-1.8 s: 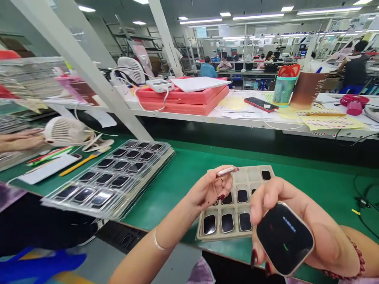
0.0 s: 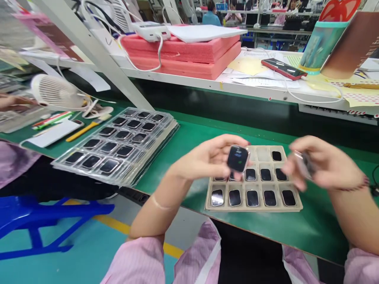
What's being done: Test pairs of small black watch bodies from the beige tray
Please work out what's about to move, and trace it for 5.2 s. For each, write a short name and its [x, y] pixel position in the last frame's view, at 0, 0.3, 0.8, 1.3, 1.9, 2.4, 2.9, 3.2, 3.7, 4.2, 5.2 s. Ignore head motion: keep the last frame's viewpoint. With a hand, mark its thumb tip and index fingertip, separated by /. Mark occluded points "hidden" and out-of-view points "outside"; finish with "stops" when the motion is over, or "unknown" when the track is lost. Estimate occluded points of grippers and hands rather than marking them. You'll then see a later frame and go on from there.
small black watch body: [237, 159] [246, 152] [242, 150] [245, 148] [246, 151] [246, 150] [246, 151] [244, 146] [243, 152] [250, 155] [250, 155]
small black watch body: [219, 177] [219, 177] [219, 177] [219, 177] [219, 177] [219, 177] [219, 177] [219, 177] [219, 177] [220, 174] [243, 145]
small black watch body: [277, 155] hidden hidden hidden hidden hidden hidden hidden hidden [277, 155] [261, 144]
left hand: [234, 162]/[239, 155] [251, 152]/[252, 148] [244, 156]/[246, 147] [246, 149]/[248, 139] [248, 152]/[247, 140] [248, 151]/[246, 143] [248, 151]/[246, 143] [245, 151]/[245, 141] [247, 151]/[248, 148] [228, 166]/[227, 165] [241, 145]/[247, 138]

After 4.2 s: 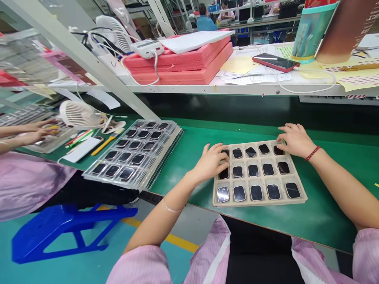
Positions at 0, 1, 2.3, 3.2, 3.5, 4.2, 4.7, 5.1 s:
small black watch body: [223, 172] [243, 143] [244, 149] stops
small black watch body: [278, 149] [260, 139] [261, 148] stops
left hand: [230, 164]/[230, 163] [240, 142]/[246, 136] [244, 149]/[248, 144] [247, 151]/[247, 147] [248, 151]/[247, 146] [246, 153]/[246, 146] [245, 152]/[245, 144] [245, 148]/[246, 141]
right hand: [276, 145]/[277, 145] [263, 142]/[257, 133] [258, 148]/[255, 146] [254, 151]/[253, 149] [255, 152]/[253, 149] [258, 152]/[251, 146] [257, 154]/[250, 147] [257, 148]/[252, 146]

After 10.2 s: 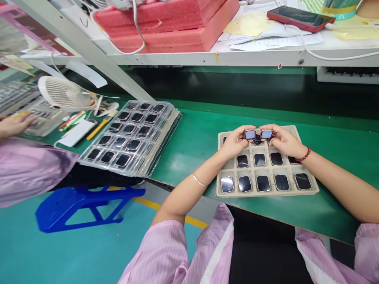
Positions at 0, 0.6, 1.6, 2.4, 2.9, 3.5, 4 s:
left hand: [248, 143]/[255, 129] [251, 141]/[254, 130] [255, 137]/[252, 135] [254, 140]/[254, 133] [253, 142]/[253, 133] [255, 140]/[256, 133] [254, 135]/[256, 136]
right hand: [270, 143]/[259, 131] [266, 142]/[258, 133] [265, 140]/[258, 135] [264, 143]/[260, 138] [266, 144]/[258, 137] [264, 143]/[261, 139] [263, 141]/[265, 141]

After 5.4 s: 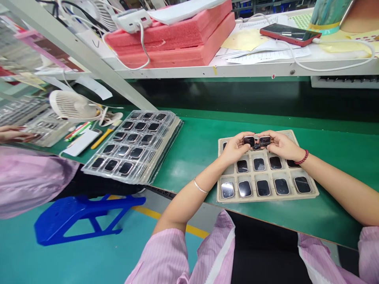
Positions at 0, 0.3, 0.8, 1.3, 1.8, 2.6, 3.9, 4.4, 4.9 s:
small black watch body: [249, 141] [247, 141] [247, 138] [246, 134] [250, 140] [250, 142] [250, 141] [249, 137] outside
small black watch body: [265, 141] [264, 142] [267, 138] [275, 127] [269, 138] [268, 141] [269, 141] [267, 140] [267, 139]
left hand: [253, 146]/[255, 136] [254, 146]/[254, 137] [254, 147]/[251, 129] [240, 128]/[254, 137] [253, 147]/[254, 133] stops
right hand: [266, 149]/[257, 138] [265, 148]/[256, 139] [263, 147]/[260, 130] [279, 119]/[265, 133] [264, 145]/[262, 134] [265, 147]/[262, 139] [264, 147]/[261, 140] [265, 149]/[261, 139] [267, 135]/[261, 132]

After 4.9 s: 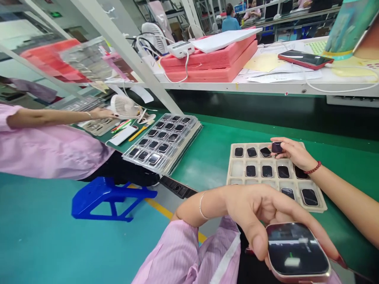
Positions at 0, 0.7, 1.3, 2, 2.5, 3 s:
small black watch body: [296, 251] [266, 147] [261, 147] stops
small black watch body: [277, 148] [358, 246] [280, 146] [282, 146] [283, 147] [276, 150]
left hand: [262, 281]/[323, 283] [270, 151]/[266, 144] [265, 151]/[265, 144] unknown

